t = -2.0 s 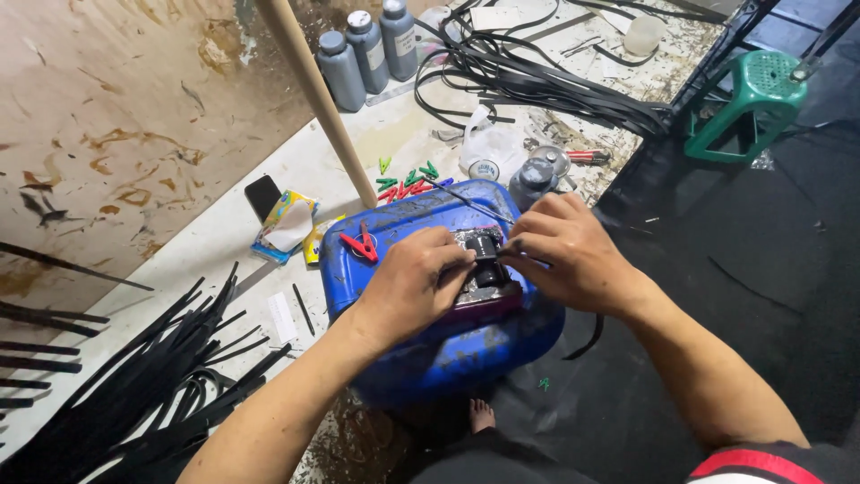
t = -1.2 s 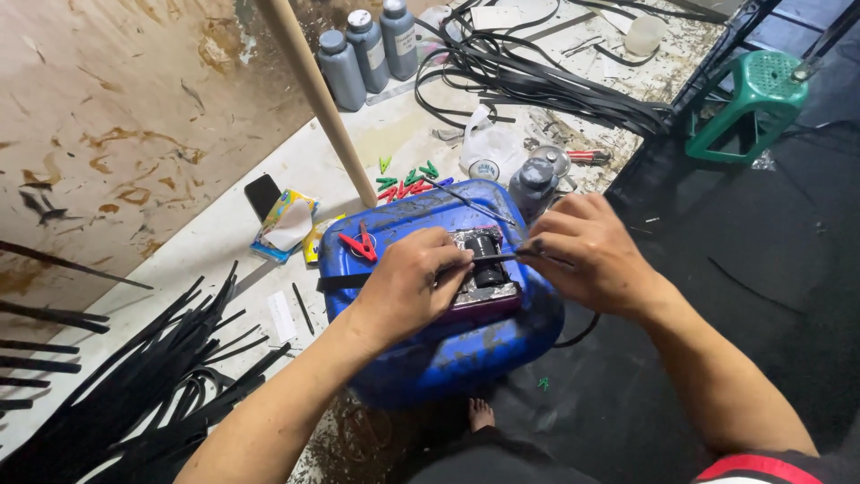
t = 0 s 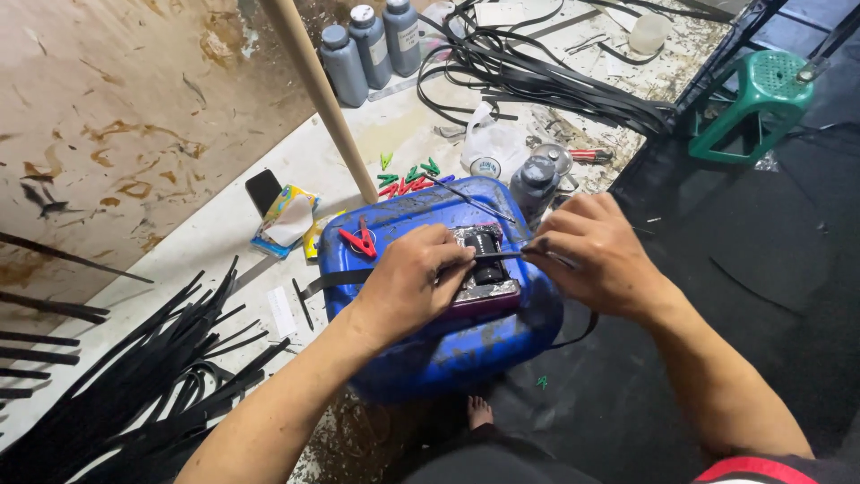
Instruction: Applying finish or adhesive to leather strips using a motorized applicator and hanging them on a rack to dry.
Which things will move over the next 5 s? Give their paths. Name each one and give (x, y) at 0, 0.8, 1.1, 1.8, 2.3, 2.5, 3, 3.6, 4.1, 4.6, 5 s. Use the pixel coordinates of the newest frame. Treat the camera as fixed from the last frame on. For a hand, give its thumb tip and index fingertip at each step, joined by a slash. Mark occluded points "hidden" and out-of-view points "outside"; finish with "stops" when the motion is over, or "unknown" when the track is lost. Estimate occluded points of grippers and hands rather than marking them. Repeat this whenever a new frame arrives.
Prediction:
black leather strip: (497, 255) (495, 259) (489, 259) (484, 257) (490, 259) (492, 258) (485, 257) (493, 255) (504, 253) (535, 251) (544, 249)
left hand: (469, 261)/(468, 267) (469, 263)/(472, 269) (474, 264)/(477, 266) (470, 264)/(474, 267) (469, 264)/(472, 265) (469, 263)/(471, 264) (472, 262)/(474, 264) (469, 260)/(474, 262) (481, 257)/(474, 266) (504, 241)/(506, 251) (497, 247)/(501, 252)
right hand: (523, 253)/(536, 255) (524, 257)/(537, 258) (498, 259)/(511, 262) (487, 258)/(503, 263) (511, 261)/(524, 263) (509, 257)/(522, 259) (493, 256)/(508, 259) (511, 252)/(523, 253) (515, 249)/(526, 255) (551, 253)/(564, 251) (555, 248)/(588, 251)

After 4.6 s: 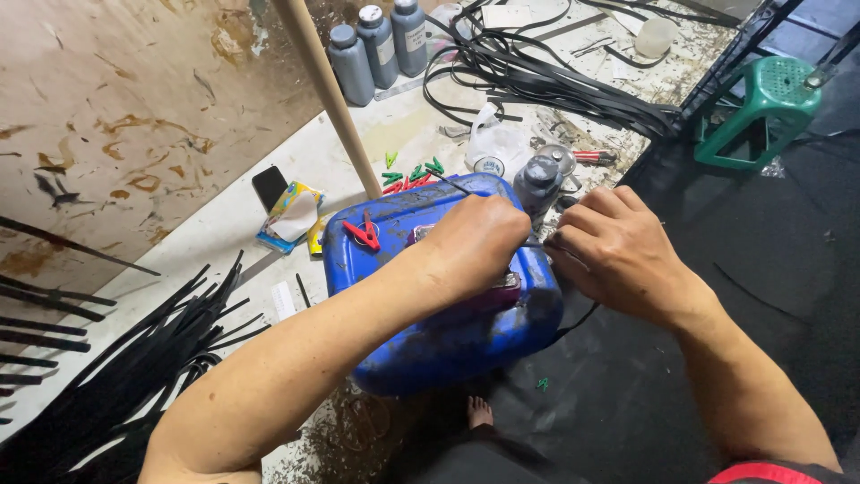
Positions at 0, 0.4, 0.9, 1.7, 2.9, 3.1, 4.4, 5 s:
black leather strip: (535, 245) (544, 242) (546, 239) (537, 237) (536, 337) (516, 374) outside outside
left hand: (505, 235)/(507, 245) (497, 241)/(501, 246) (521, 234)/(528, 238) (518, 240)/(522, 234) (537, 365)/(532, 364) (526, 390)/(519, 400) outside outside
right hand: (551, 247)/(563, 245) (554, 241)/(587, 245) (554, 237)/(590, 247) (544, 237)/(579, 256) (550, 358)/(573, 368) (531, 396)/(542, 397) outside outside

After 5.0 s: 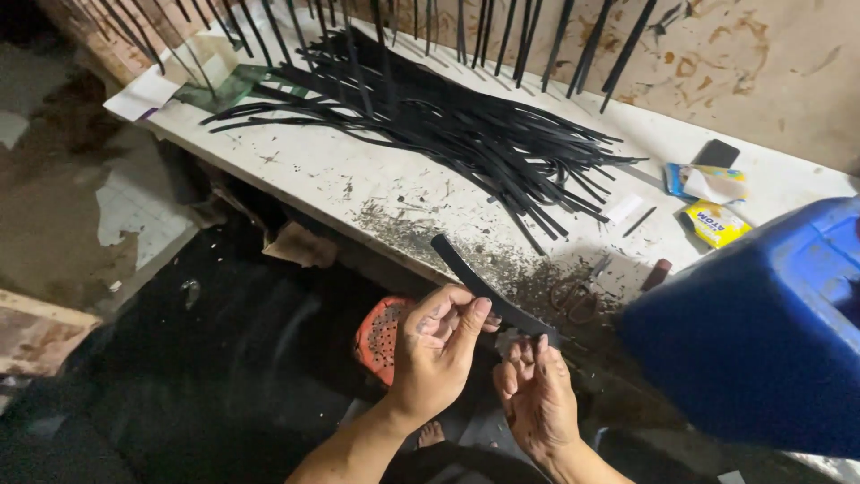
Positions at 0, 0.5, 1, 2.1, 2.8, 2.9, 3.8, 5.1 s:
black leather strip: (508, 309) (457, 313) (411, 317) (357, 352) (348, 345) (345, 342) (350, 344) (351, 327)
left hand: (485, 305)/(480, 327) (465, 328)/(465, 348) (425, 333)/(426, 344) (388, 356)/(396, 369) (374, 352)/(381, 353) (348, 353)/(358, 356) (341, 361)/(354, 376) (305, 361)/(322, 370)
right hand: (546, 336)/(523, 359) (499, 331)/(487, 365) (466, 330)/(458, 349) (428, 344)/(430, 359) (418, 324)/(418, 341) (430, 315)/(423, 324) (408, 323)/(405, 332) (425, 294)/(424, 313)

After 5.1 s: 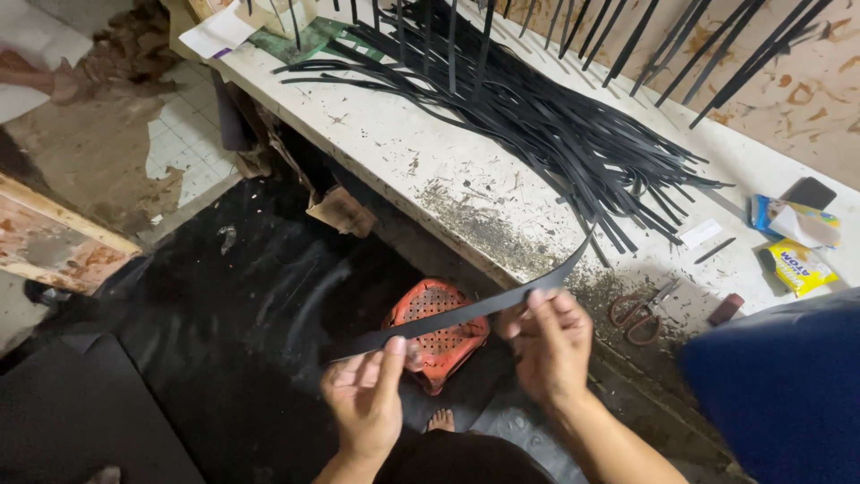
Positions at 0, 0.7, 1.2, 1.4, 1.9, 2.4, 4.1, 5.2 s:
black leather strip: (450, 317) (467, 276) (415, 270) (410, 253) (402, 204) (405, 159) outside hidden
left hand: (400, 344)/(415, 356) (366, 341)/(365, 361) (365, 319)/(372, 326) (356, 304)/(364, 315) (339, 253)/(347, 264) (335, 200)/(342, 214) outside unknown
right hand: (533, 297)/(528, 316) (593, 251)/(599, 253) (508, 237)/(523, 252) (494, 221)/(504, 239) (483, 168)/(494, 182) (496, 108)/(508, 124) unknown

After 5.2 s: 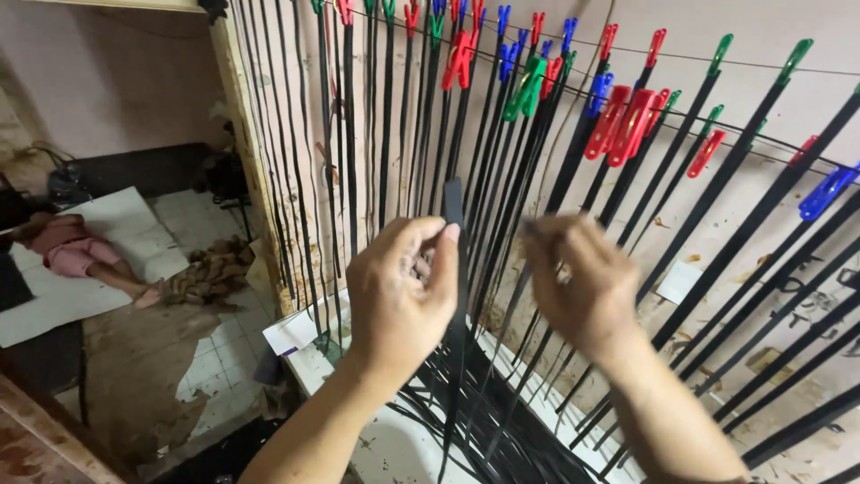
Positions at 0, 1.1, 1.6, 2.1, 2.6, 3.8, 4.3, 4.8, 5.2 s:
black leather strip: (458, 316) (388, 253) (388, 225) (405, 215) (410, 205) (388, 213) (378, 205) (374, 203) (383, 211)
large red clothespin: hidden (419, 49) (415, 15) (431, 34) (429, 43) (401, 32) (387, 35) (366, 38) (366, 38)
left hand: (453, 238)/(450, 235) (395, 147)/(398, 146) (390, 127)/(392, 128) (419, 104)/(421, 106) (424, 92)/(426, 100) (386, 159)/(394, 143) (376, 171)/(386, 158) (373, 172)/(381, 156) (394, 213)/(395, 193)
right hand: (521, 236)/(521, 253) (438, 22)/(426, 21) (388, 30)/(425, 43) outside/(427, 12) (417, 6)/(432, 30) outside/(409, 19) unknown

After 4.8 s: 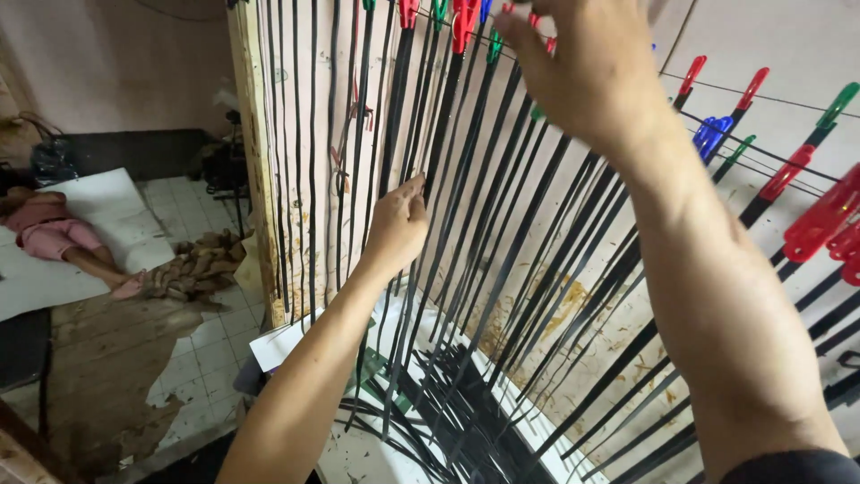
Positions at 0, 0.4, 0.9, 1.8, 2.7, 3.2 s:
black leather strip: (418, 242) (432, 256) hidden hidden hidden hidden
left hand: (423, 205)/(431, 184) (448, 262)/(447, 234) (541, 462)/(548, 430) outside outside outside

